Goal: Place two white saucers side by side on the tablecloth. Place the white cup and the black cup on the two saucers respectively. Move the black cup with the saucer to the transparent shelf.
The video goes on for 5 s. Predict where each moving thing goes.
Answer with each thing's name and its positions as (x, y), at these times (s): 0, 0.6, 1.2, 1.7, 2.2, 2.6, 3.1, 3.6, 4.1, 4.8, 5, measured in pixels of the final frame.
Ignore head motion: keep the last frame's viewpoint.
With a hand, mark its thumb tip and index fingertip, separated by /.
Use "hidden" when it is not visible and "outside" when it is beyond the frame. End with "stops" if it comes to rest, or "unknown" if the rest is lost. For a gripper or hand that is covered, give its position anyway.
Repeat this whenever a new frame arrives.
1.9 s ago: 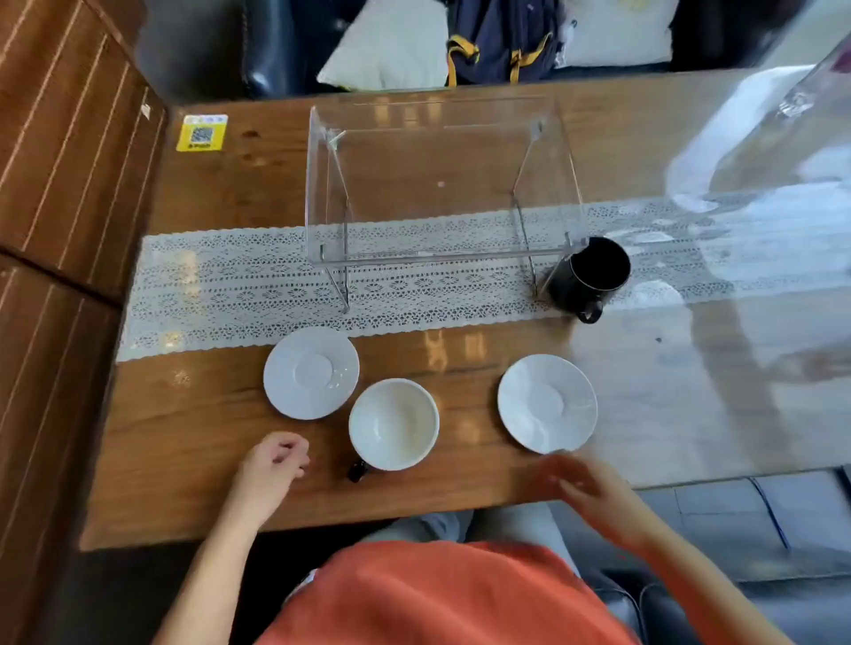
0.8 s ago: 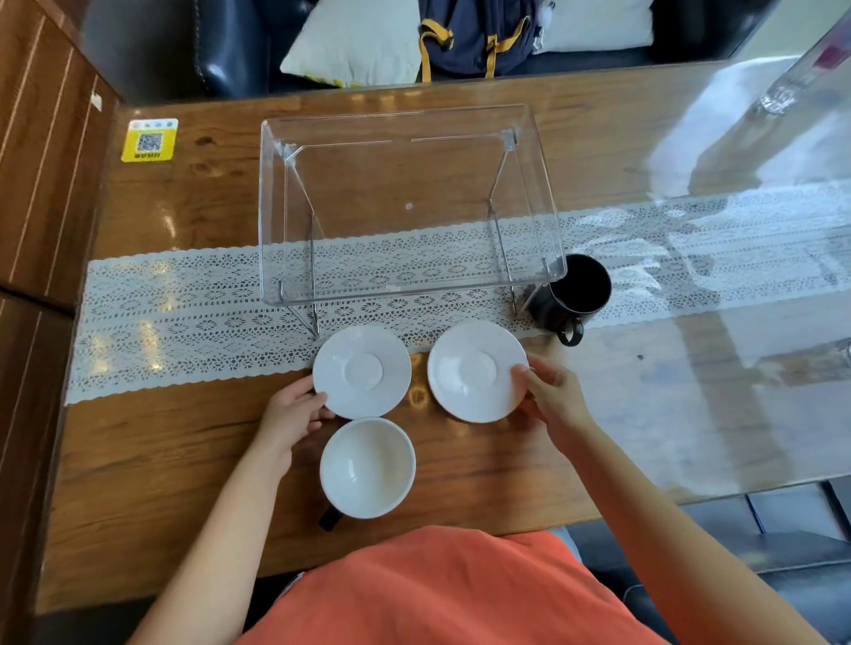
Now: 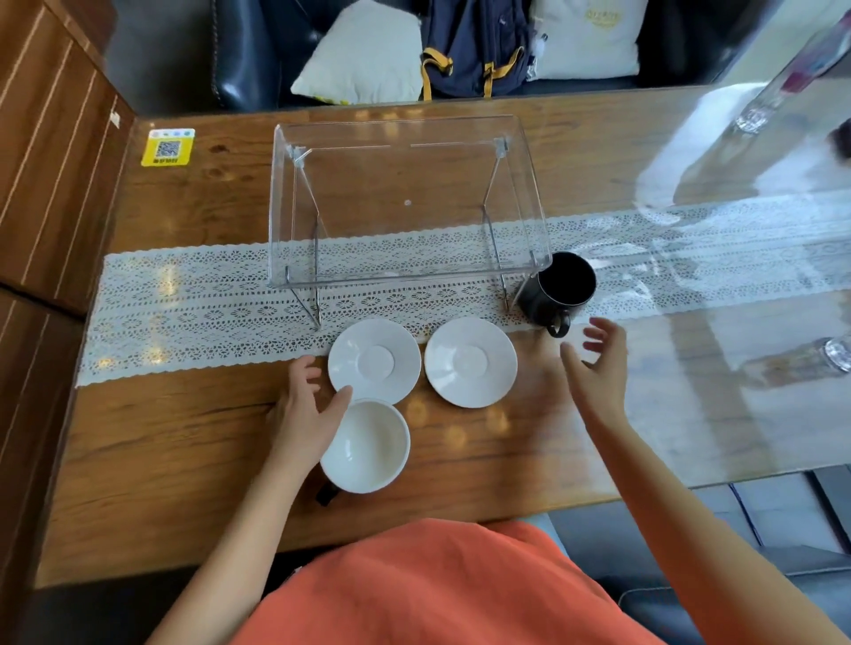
white saucer: (471, 362) (471, 362) (471, 362) (471, 362) (471, 362) (471, 362) (487, 391) (518, 265) (461, 221) (491, 225) (488, 224)
white cup with black exterior and handle: (364, 447) (372, 445) (365, 361) (374, 352) (377, 351) (371, 355) stops
black mug: (558, 289) (562, 297) (529, 348) (478, 350) (479, 346) (482, 351) (492, 370) (530, 259) (473, 199) (501, 197) (498, 198)
left hand: (350, 389)/(315, 358) (381, 493)/(388, 395) (402, 394)/(354, 319) (410, 380)/(363, 312) (419, 375)/(364, 307) (471, 385)/(459, 393) (483, 384)/(456, 376) (504, 283)/(470, 260) (458, 189)/(423, 213) (491, 191)/(434, 216) (479, 229)/(434, 218)
right hand: (562, 347)/(586, 322) (537, 312)/(583, 261) (508, 374)/(532, 309) (463, 383)/(476, 316) (459, 361)/(481, 310) (515, 343)/(513, 340) (523, 363)/(529, 357) (586, 253)/(560, 220) (509, 182)/(508, 174) (539, 189)/(523, 170) (519, 236)/(534, 177)

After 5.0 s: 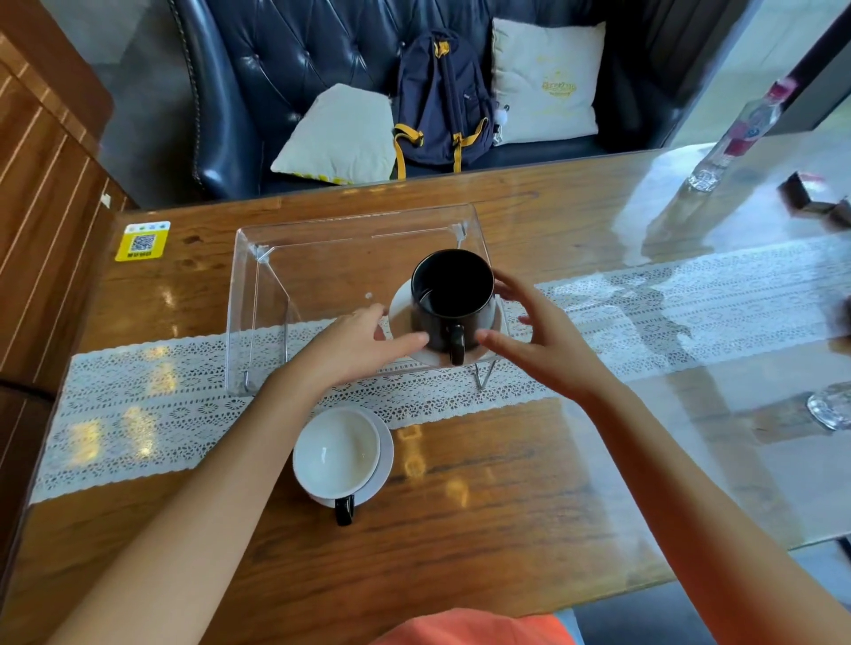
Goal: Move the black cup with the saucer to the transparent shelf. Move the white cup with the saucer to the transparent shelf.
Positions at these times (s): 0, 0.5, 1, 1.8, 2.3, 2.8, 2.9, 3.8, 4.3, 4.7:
white saucer: (354, 463) (354, 463) (354, 463) (354, 463) (354, 463) (338, 470) (341, 477) (306, 349) (317, 337) (311, 342)
white saucer: (444, 321) (446, 318) (435, 272) (430, 259) stops
white cup with black exterior and handle: (336, 453) (336, 453) (336, 453) (336, 453) (336, 453) (336, 455) (340, 462) (311, 308) (315, 303) (307, 308)
black mug: (451, 297) (443, 290) (433, 244) (429, 231) stops
left hand: (432, 331)/(394, 310) (432, 351)/(398, 291) (423, 300)/(393, 251) (408, 279)/(363, 231) (289, 468)/(277, 439) (334, 502)/(310, 449) (334, 506)/(312, 456) (300, 362)/(283, 315) (304, 349)/(286, 310) (296, 363)/(278, 331)
right hand: (474, 334)/(485, 273) (444, 339)/(476, 271) (436, 287)/(463, 226) (485, 300)/(514, 262) (424, 485)/(425, 426) (350, 502)/(360, 414) (353, 508)/(361, 421) (341, 361)/(339, 272) (338, 345)/(344, 277) (322, 353)/(334, 279)

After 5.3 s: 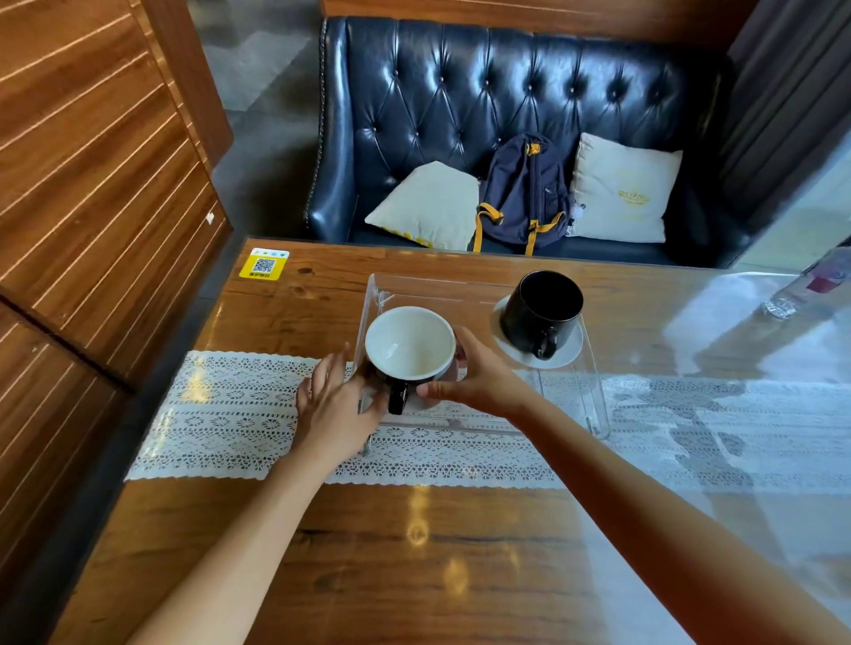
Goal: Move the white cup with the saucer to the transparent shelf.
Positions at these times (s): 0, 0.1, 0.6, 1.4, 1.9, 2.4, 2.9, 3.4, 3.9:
white saucer: (412, 379) (413, 371) (418, 327) stops
white cup with black exterior and handle: (410, 347) (410, 339) (412, 300) stops
left hand: (388, 392)/(377, 366) (389, 385)/(376, 364) (390, 340)/(381, 337) (389, 336)/(386, 330) (370, 349)/(348, 316) (525, 364)/(489, 319) (526, 350)/(498, 316) (526, 349)/(501, 315) (518, 353)/(493, 315)
right hand: (417, 389)/(435, 326) (415, 382)/(436, 320) (424, 335)/(435, 280) (422, 335)/(436, 283) (476, 378)/(469, 354) (560, 364)/(580, 333) (556, 359)/(572, 327) stops

